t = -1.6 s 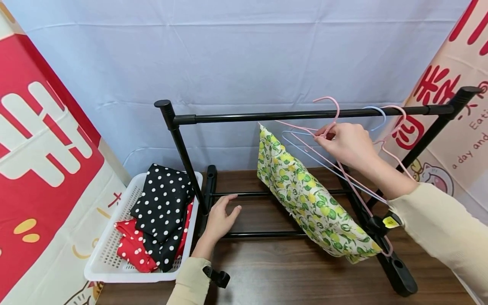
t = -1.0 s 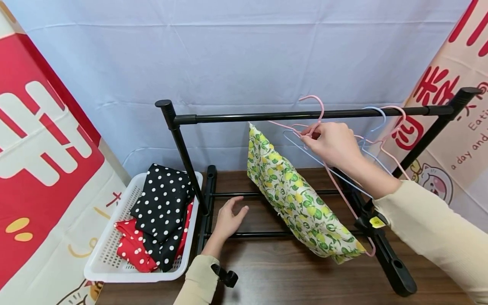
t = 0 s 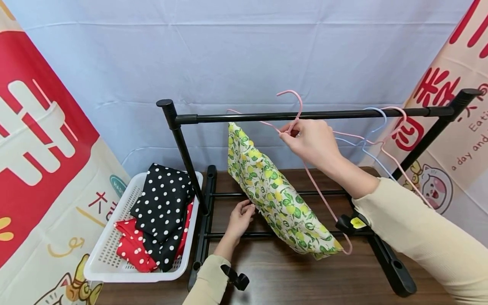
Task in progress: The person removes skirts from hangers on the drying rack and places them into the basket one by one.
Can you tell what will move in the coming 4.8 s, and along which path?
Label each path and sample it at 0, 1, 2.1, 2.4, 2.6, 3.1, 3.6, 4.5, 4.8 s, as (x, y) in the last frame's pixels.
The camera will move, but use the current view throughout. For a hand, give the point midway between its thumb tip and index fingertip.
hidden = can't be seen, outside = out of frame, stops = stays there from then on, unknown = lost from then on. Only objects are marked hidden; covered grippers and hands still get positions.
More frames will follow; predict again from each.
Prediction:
lemon-print skirt: (273, 197) (269, 197) (265, 195) (265, 195) (264, 195) (266, 198) (266, 197) (258, 191) (248, 189)
pink wire hanger: (296, 165) (295, 164) (297, 164) (298, 166) (299, 167) (302, 170) (305, 171) (310, 174) (305, 173)
left hand: (257, 202) (260, 204) (244, 202) (240, 200) (235, 198) (225, 195) (219, 193) (197, 182) (191, 174)
right hand: (286, 135) (286, 134) (292, 138) (293, 139) (295, 139) (298, 142) (301, 143) (303, 146) (302, 149)

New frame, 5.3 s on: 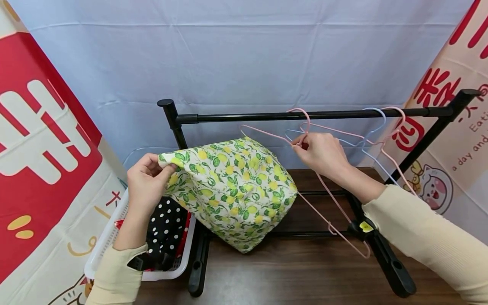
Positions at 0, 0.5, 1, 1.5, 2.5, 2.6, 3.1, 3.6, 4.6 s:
lemon-print skirt: (235, 190) (222, 188) (170, 204) (150, 207) (124, 212) (122, 213) (139, 226) (146, 233) (145, 226)
pink wire hanger: (305, 174) (306, 174) (311, 174) (317, 174) (328, 174) stops
left hand: (179, 164) (161, 156) (128, 155) (91, 156) unknown
right hand: (298, 146) (299, 147) (303, 146) (312, 148) (323, 147) stops

